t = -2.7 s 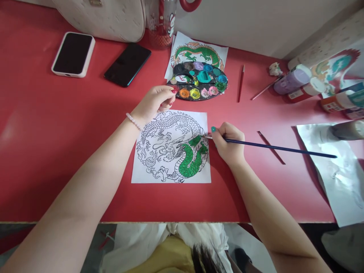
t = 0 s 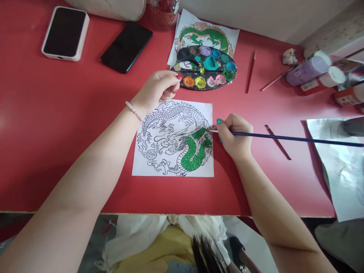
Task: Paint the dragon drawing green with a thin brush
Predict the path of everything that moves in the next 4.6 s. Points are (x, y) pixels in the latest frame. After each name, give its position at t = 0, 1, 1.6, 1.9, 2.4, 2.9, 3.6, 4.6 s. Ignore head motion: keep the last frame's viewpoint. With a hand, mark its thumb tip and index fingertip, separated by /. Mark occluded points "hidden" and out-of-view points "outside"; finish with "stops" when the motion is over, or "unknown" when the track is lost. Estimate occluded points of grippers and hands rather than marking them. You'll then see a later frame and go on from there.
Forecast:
long thin blue paintbrush: (286, 137) (284, 137) (284, 138) (283, 138) (282, 137) (281, 138) (280, 136) (278, 138)

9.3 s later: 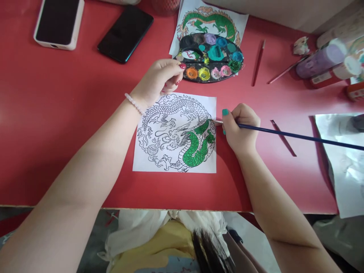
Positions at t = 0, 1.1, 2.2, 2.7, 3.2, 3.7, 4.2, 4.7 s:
long thin blue paintbrush: (287, 134) (282, 134) (265, 127) (266, 130) (263, 126) (266, 128) (297, 124) (283, 119)
right hand: (222, 110)/(233, 125) (222, 114)/(232, 125) (222, 114)/(235, 124) (223, 113)/(233, 123) (221, 116)/(233, 124) (221, 116)/(233, 125) (258, 97)/(254, 115) (231, 111)/(238, 125)

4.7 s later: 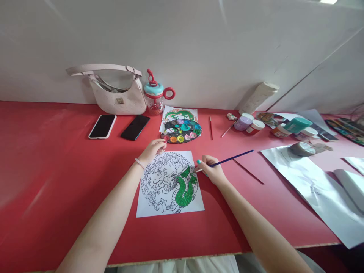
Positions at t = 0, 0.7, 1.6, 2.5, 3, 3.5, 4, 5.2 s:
long thin blue paintbrush: (223, 161) (221, 163) (221, 164) (221, 163) (219, 163) (222, 171) (215, 150) (215, 141)
right hand: (196, 160)/(205, 167) (195, 165)/(204, 171) (194, 165)/(203, 171) (194, 165)/(202, 172) (194, 166)/(201, 173) (194, 160)/(198, 163) (204, 142)/(206, 141) (204, 137)/(205, 137)

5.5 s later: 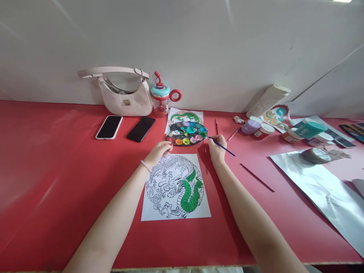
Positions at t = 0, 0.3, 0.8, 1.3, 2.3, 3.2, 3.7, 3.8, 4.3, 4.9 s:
right hand: (210, 140)/(211, 140) (210, 141)/(209, 140) (212, 139)/(212, 140) (213, 139)/(213, 140) (213, 137)/(214, 140) (212, 138)/(212, 138) (215, 139)/(215, 138) (214, 139)/(214, 139) (212, 139)/(208, 138) (203, 148)/(205, 156)

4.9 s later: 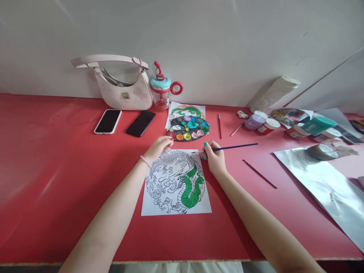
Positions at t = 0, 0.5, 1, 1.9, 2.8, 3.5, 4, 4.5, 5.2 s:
long thin blue paintbrush: (225, 148) (220, 151) (219, 152) (220, 152) (220, 152) (224, 152) (224, 160) (228, 159) (232, 154)
left hand: (173, 141)/(169, 147) (172, 141)/(169, 147) (172, 141)/(168, 147) (172, 141)/(168, 147) (173, 141)/(168, 147) (173, 140)/(169, 147) (173, 140)/(169, 147) (192, 156)/(188, 163) (208, 190)/(198, 189)
right hand: (205, 143)/(206, 151) (197, 151)/(205, 160) (196, 153)/(205, 161) (198, 153)/(205, 161) (197, 153)/(204, 161) (204, 147)/(200, 158) (200, 150)/(198, 157) (199, 150)/(199, 158) (196, 154)/(202, 161)

